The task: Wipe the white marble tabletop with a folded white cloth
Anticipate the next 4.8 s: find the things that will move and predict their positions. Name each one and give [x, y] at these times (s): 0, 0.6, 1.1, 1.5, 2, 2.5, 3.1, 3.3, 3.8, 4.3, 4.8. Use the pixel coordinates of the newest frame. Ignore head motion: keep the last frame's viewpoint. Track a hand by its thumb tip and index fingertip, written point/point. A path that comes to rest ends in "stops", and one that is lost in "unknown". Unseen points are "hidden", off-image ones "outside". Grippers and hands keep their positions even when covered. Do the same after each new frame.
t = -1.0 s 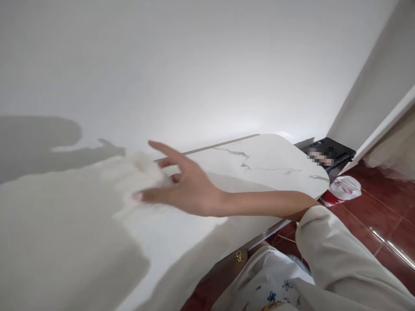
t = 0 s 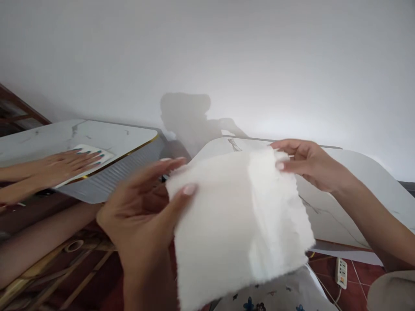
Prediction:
folded white cloth: [240, 225] [242, 186] [246, 191] [194, 203] [196, 174] [216, 150] [232, 143] [233, 144] [225, 161] [206, 188] [217, 198]
left hand: [194, 176]/[172, 156] [224, 168]/[222, 155] [241, 175]/[243, 165] [192, 188]/[201, 178] [192, 164]/[199, 156] [213, 143]/[217, 139] [229, 136]/[233, 133] [231, 138]/[234, 134] [223, 152]/[229, 146] [204, 176]/[211, 164] [214, 187]/[220, 171]
right hand: [270, 162]/[266, 150] [262, 177]/[265, 157] [248, 186]/[250, 169] [191, 195]/[205, 179] [191, 167]/[202, 156] [213, 144]/[220, 138] [230, 138]/[234, 134] [231, 140]/[236, 135] [223, 155]/[231, 147] [204, 182]/[213, 166] [217, 195]/[222, 177]

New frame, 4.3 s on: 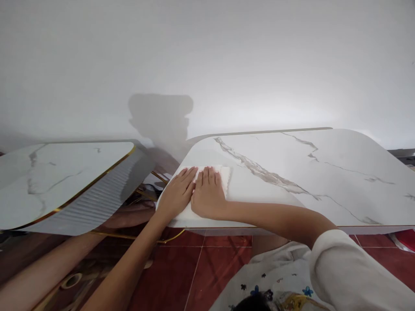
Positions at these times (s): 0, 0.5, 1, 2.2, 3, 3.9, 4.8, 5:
folded white cloth: [198, 195] [211, 204] [228, 164] [240, 141] [237, 166] [247, 203] [256, 147] [257, 142]
left hand: [193, 183]/[199, 169] [206, 193]/[209, 174] [223, 156]/[225, 147] [237, 135]/[239, 129] [233, 157]/[235, 149] [242, 190]/[243, 174] [254, 139]/[254, 136] [255, 136]/[255, 132]
right hand: [194, 190]/[201, 170] [211, 202]/[212, 180] [225, 160]/[227, 149] [240, 137]/[242, 130] [235, 162]/[238, 150] [249, 198]/[245, 180] [259, 142]/[257, 137] [258, 138]/[256, 134]

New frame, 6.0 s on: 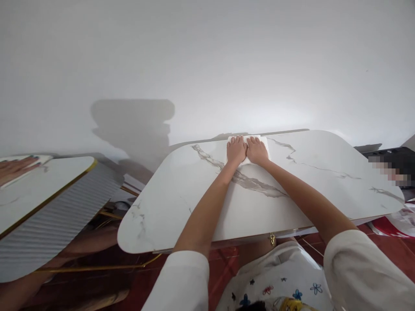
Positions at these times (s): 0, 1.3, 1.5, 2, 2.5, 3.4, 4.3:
folded white cloth: [247, 149] [267, 210] [266, 197] [259, 160] [255, 145] [262, 146] [266, 186]
left hand: [244, 143]/[242, 137] [262, 198]/[256, 182] [264, 185]/[259, 172] [256, 152]/[254, 145] [253, 139]/[251, 134] [260, 141]/[257, 134] [261, 179]/[257, 166]
right hand: [247, 145]/[247, 140] [270, 206]/[261, 188] [270, 192]/[263, 177] [261, 155]/[257, 148] [257, 141]/[253, 137] [264, 142]/[262, 136] [269, 183]/[263, 170]

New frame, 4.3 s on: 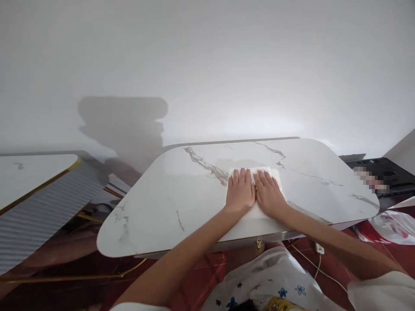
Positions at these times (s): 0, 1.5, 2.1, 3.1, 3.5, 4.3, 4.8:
folded white cloth: [255, 191] [267, 163] [261, 146] [272, 158] [275, 177] [298, 207] [288, 178]
left hand: [251, 184]/[247, 171] [265, 156]/[262, 149] [259, 140]/[258, 139] [270, 152]/[268, 148] [273, 169]/[270, 160] [296, 197]/[291, 181] [287, 170]/[286, 163]
right hand: [258, 188]/[253, 175] [268, 158]/[265, 152] [264, 142]/[260, 138] [274, 154]/[271, 148] [277, 171]/[273, 163] [301, 201]/[294, 184] [292, 172]/[287, 163]

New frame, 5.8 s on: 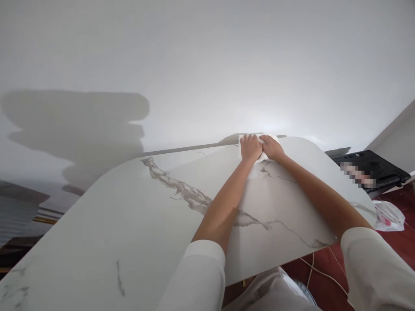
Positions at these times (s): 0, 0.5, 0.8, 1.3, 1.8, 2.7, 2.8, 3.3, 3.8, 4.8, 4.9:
folded white cloth: [261, 147] [269, 149] [271, 157] [280, 177] [288, 207] [294, 176] [290, 172] [278, 155] [277, 148] [293, 174] [294, 178]
left hand: [258, 142]/[256, 140] [266, 144]/[265, 140] [270, 151]/[269, 146] [278, 170]/[275, 161] [289, 202]/[283, 182] [294, 169]/[290, 159] [291, 164]/[287, 156] [279, 148]/[278, 145] [280, 142]/[278, 138] [292, 167]/[289, 158] [294, 172]/[290, 161]
right hand: [263, 144]/[259, 138] [272, 146]/[268, 140] [275, 153]/[270, 146] [284, 172]/[278, 161] [294, 205]/[286, 186] [299, 171]/[292, 160] [295, 167]/[289, 157] [284, 151]/[278, 143] [286, 145]/[280, 138] [297, 170]/[290, 159] [299, 174]/[292, 162]

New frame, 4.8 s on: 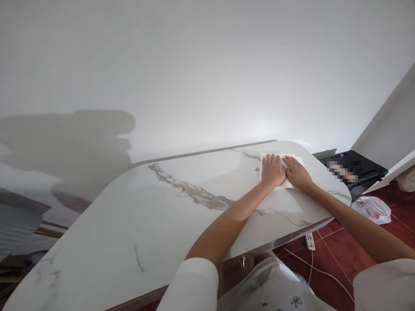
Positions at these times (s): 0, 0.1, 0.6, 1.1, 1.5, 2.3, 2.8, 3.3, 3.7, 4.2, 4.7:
folded white cloth: [283, 171] [283, 174] [290, 201] [298, 190] [284, 166] [269, 149] [273, 150] [286, 166] [297, 190] [310, 191] [301, 166]
left hand: [281, 165]/[278, 157] [283, 169]/[279, 160] [290, 194]/[284, 178] [301, 184]/[294, 171] [284, 161]/[282, 156] [269, 143]/[268, 142] [275, 145]/[273, 141] [286, 160]/[283, 155] [297, 183]/[293, 172] [313, 184]/[306, 172] [301, 159]/[298, 156]
right hand: [286, 167]/[280, 158] [287, 171]/[281, 161] [295, 196]/[287, 181] [304, 185]/[295, 173] [288, 163]/[283, 156] [273, 145]/[269, 140] [279, 147]/[275, 142] [289, 162]/[284, 155] [300, 186]/[295, 173] [316, 187]/[309, 175] [304, 161]/[299, 154]

